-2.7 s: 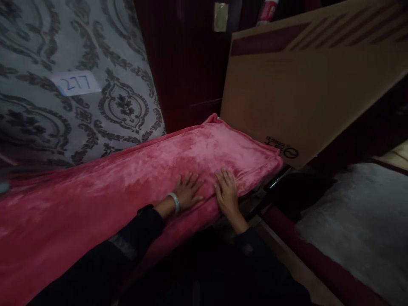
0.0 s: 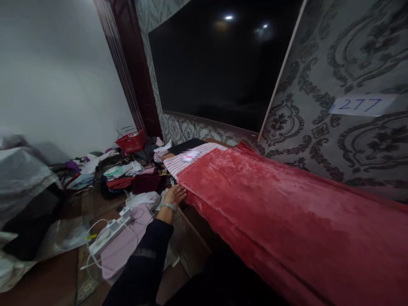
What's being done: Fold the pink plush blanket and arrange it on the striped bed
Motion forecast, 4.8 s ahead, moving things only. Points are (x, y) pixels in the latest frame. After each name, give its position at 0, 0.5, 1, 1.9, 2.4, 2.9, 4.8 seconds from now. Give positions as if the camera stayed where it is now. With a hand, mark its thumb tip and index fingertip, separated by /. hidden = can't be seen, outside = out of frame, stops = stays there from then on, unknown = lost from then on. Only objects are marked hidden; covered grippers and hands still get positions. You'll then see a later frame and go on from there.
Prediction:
pink plush blanket: (293, 212) (293, 209) (306, 212) (286, 208) (296, 204) (295, 209) (362, 245)
left hand: (180, 184)/(178, 185) (184, 179)/(181, 174) (184, 178)/(182, 175) (183, 170)/(183, 170) (186, 173)/(181, 173) (181, 177)/(182, 173) (282, 254)/(301, 248)

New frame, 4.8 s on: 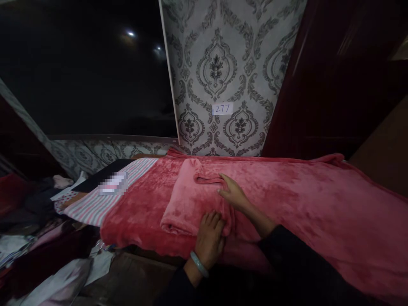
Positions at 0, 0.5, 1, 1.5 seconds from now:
left hand: (219, 238)/(227, 222) (219, 232)/(230, 214) (221, 231)/(233, 213) (229, 231)/(237, 218)
right hand: (218, 191)/(217, 173) (217, 167)/(216, 169) (221, 170)/(220, 169) (226, 172)/(226, 162)

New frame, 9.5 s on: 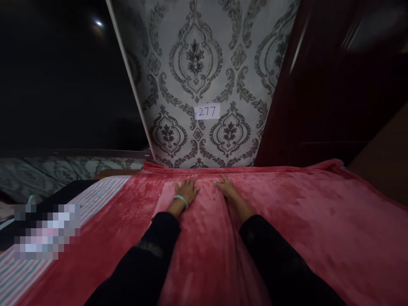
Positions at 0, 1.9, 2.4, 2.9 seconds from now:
pink plush blanket: (255, 212) (234, 235) (204, 227) (181, 227)
left hand: (198, 187)/(197, 180) (144, 281)/(154, 270) (103, 238)/(119, 234) outside/(73, 288)

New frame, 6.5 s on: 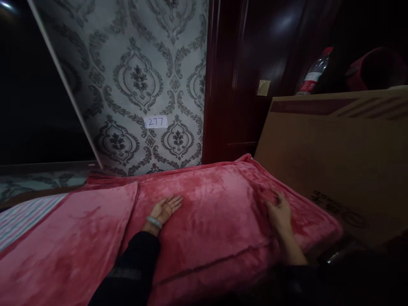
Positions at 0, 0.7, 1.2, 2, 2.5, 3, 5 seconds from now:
pink plush blanket: (185, 217) (157, 232) (152, 227) (158, 233) (155, 232) (154, 228) (158, 238)
left hand: (169, 195)/(173, 194) (176, 194)/(180, 194) (189, 177)/(185, 170) (166, 188)/(164, 179) (164, 188)/(161, 179) unknown
right hand: (257, 196)/(259, 186) (201, 251)/(195, 234) (215, 241)/(210, 233) (179, 270)/(163, 259) (168, 279)/(158, 272) (239, 248)/(240, 222) (238, 256)/(230, 235)

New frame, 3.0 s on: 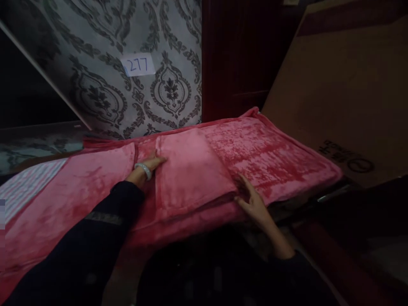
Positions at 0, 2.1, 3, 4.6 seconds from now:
pink plush blanket: (156, 183) (162, 191) (155, 187) (155, 187)
right hand: (235, 193)/(238, 173) (234, 199)/(228, 184) (199, 188)/(196, 171) (201, 184)/(199, 169)

